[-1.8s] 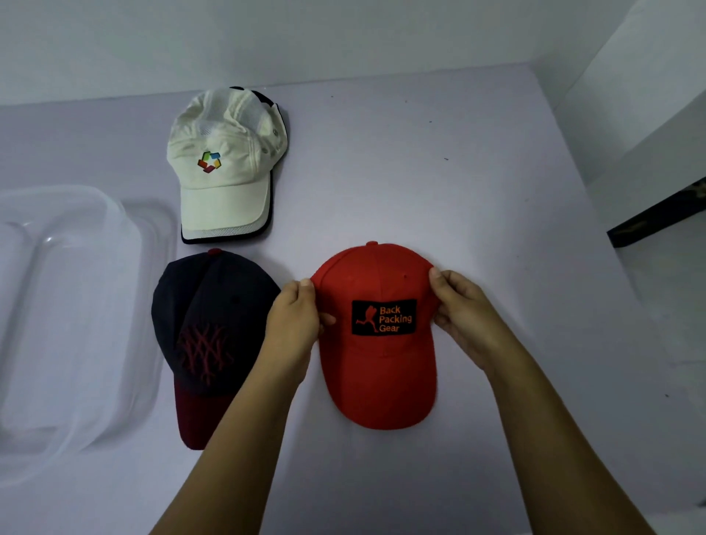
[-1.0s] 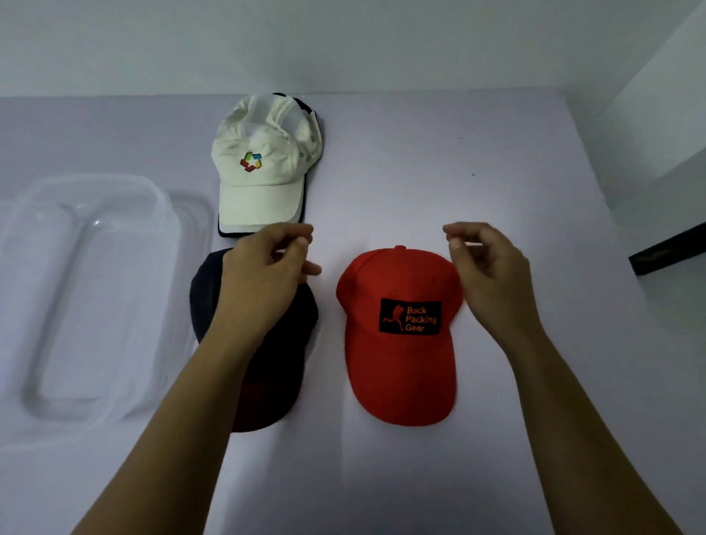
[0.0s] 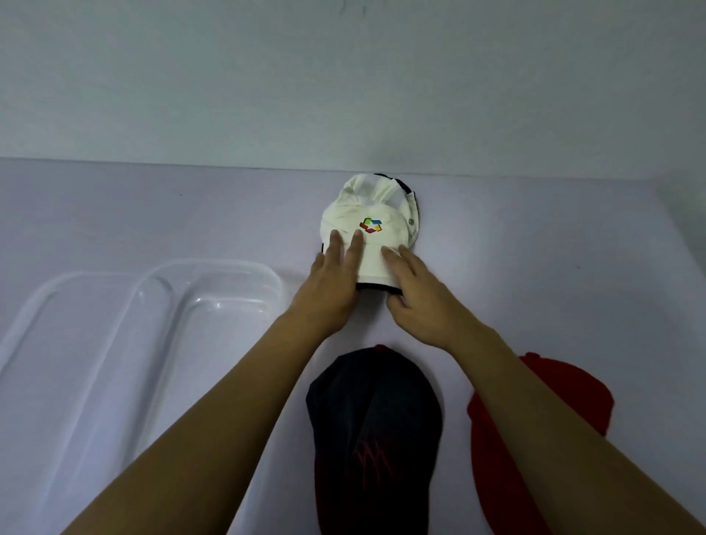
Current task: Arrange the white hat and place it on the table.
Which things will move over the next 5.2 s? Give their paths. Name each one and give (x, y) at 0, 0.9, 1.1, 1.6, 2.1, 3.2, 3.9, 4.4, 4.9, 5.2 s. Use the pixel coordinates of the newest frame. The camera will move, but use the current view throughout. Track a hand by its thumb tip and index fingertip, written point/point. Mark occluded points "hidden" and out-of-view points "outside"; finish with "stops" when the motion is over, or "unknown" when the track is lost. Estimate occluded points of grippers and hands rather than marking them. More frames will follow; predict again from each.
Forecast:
white cap with colorful logo: (370, 232) (413, 192) (411, 213) (429, 235) (454, 231) (457, 257) (479, 234) (446, 264) (446, 293) (454, 283)
left hand: (356, 286)/(361, 230) (422, 263)/(380, 185) (408, 262)/(359, 181) (389, 312)/(382, 211) (445, 83)/(466, 84) outside/(512, 64) (415, 231)/(462, 257) (378, 265)/(385, 280) (415, 143)/(422, 192) (427, 89)/(417, 170)
right hand: (387, 292)/(389, 237) (442, 252)/(471, 187) (444, 280)/(474, 205) (481, 312)/(483, 227) (520, 318)/(548, 212) unknown

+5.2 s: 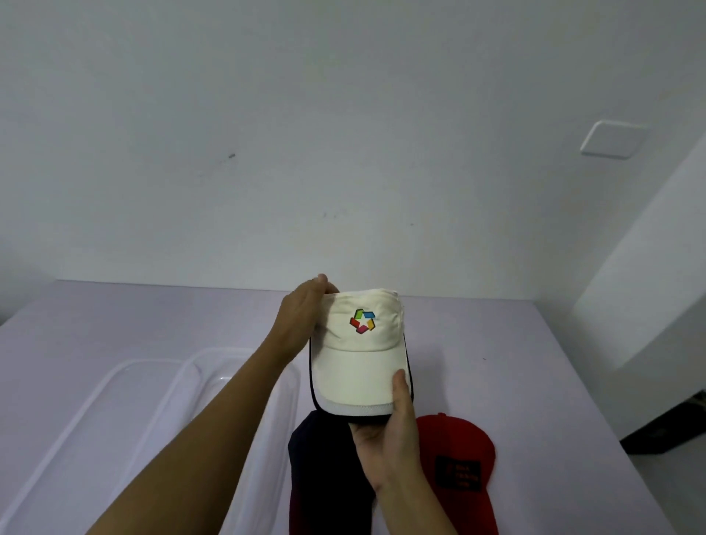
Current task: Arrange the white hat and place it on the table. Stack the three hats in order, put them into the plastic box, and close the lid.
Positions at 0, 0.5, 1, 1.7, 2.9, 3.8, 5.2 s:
white cap with colorful logo: (360, 353) (358, 356) (356, 362) (356, 364) (372, 379) (341, 370) (340, 366)
navy cap with maroon brim: (330, 478) (330, 478) (330, 478) (330, 478) (330, 478) (330, 478) (341, 497)
left hand: (332, 281)/(333, 304) (351, 286)/(342, 313) (388, 292)/(364, 300) (397, 260)/(378, 283) (345, 378)/(341, 378) (324, 333)/(323, 337) (319, 451)/(314, 442)
right hand: (391, 366)/(376, 356) (393, 371)/(372, 360) (387, 379)/(368, 371) (394, 387)/(369, 373) (392, 380)/(408, 370) (360, 332)/(363, 343) (364, 462)/(362, 435)

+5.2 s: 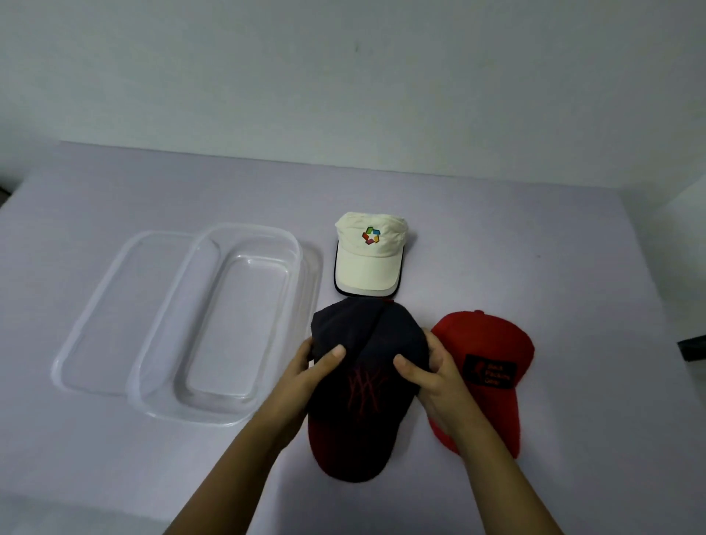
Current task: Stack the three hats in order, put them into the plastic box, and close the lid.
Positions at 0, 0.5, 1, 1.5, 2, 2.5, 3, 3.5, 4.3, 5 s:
red cap with black patch: (483, 379) (483, 379) (483, 379) (483, 379) (483, 379) (483, 379) (477, 389) (437, 377) (188, 241) (185, 193)
navy cap with maroon brim: (363, 383) (356, 382) (246, 334) (223, 344) (221, 342) (222, 340) (222, 340) (222, 340) (222, 340) (210, 346)
left hand: (341, 342)/(336, 329) (285, 300)/(314, 322) (174, 268)/(201, 265) (159, 317)/(166, 298) (153, 307)/(155, 282) (356, 288)/(360, 266) (478, 359)/(468, 333) (418, 357)/(435, 337) (160, 226)/(190, 213) (168, 185)/(190, 183)
right hand: (391, 356)/(391, 328) (392, 349)/(386, 307) (247, 298)/(248, 273) (222, 305)/(222, 293) (246, 311)/(264, 280) (460, 334)/(463, 307) (487, 370)/(507, 337) (435, 356)/(464, 324) (177, 244)/(235, 183) (195, 341)/(223, 292)

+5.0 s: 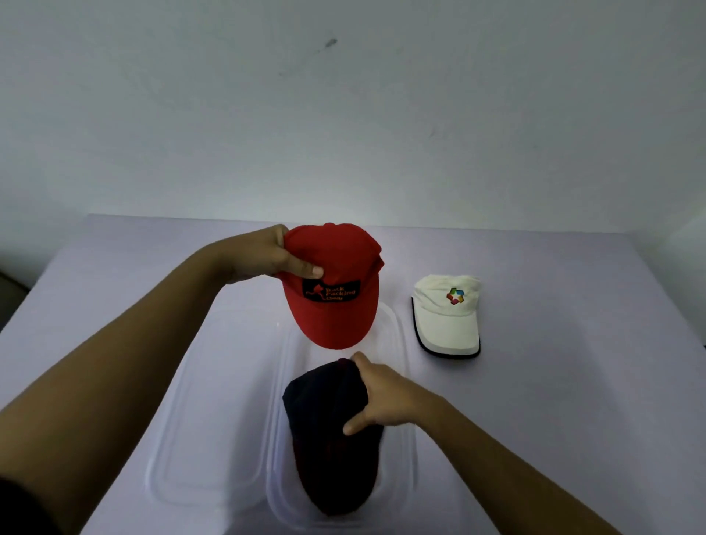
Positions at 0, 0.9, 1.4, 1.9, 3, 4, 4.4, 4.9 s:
red cap with black patch: (332, 285) (355, 339) (379, 349) (379, 349) (379, 349) (332, 360) (333, 364) (340, 358)
white cap with colorful logo: (447, 314) (447, 314) (447, 314) (449, 316) (395, 268) (340, 260) (350, 315) (350, 320)
navy cap with maroon brim: (334, 434) (338, 423) (347, 423) (347, 423) (347, 423) (342, 440) stops
left hand: (322, 279)/(330, 272) (347, 330)/(335, 325) (380, 290)/(368, 268) (457, 305)/(433, 279) (394, 255)/(388, 227) (331, 262)/(309, 237) (347, 324)/(327, 302) (341, 322)/(327, 314)
right hand: (342, 436)/(345, 375) (344, 400)/(376, 334) (401, 339)/(428, 305) (465, 329)/(496, 334) (410, 290)/(408, 262) (336, 418)/(346, 348) (334, 416)/(344, 333) (374, 330)/(374, 301)

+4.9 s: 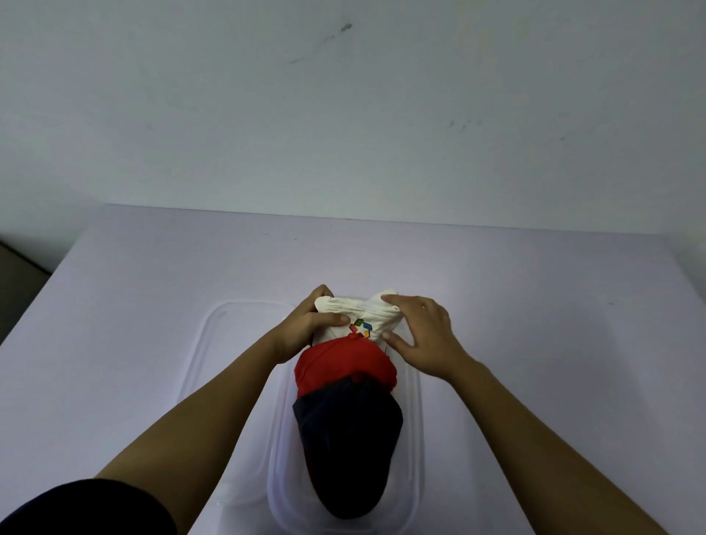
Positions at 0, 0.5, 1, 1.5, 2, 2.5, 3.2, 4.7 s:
clear plastic lid: (232, 399) (232, 399) (232, 399) (232, 399) (232, 399) (222, 402) (353, 423) (351, 412)
left hand: (349, 320)/(335, 311) (345, 316)/(320, 323) (331, 318)/(309, 325) (330, 371)/(325, 348) (222, 408)/(169, 396) (180, 415)/(139, 413) (302, 403)/(288, 391) (305, 413)/(292, 375)
right hand: (383, 330)/(384, 299) (375, 314)/(385, 310) (370, 326)/(379, 328) (357, 407)/(368, 356) (347, 482)/(393, 391) (407, 460)/(430, 430) (404, 405)/(429, 379) (399, 405)/(425, 376)

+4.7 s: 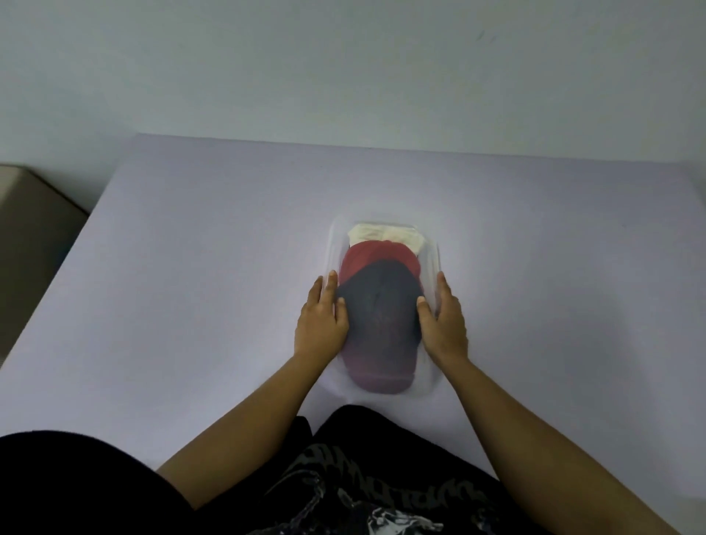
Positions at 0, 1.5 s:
clear plastic box: (381, 309) (418, 189)
clear plastic lid: (381, 302) (418, 179)
left hand: (344, 297)/(330, 269) (397, 205)/(363, 201)
right hand: (424, 294)/(447, 273) (446, 214)/(466, 213)

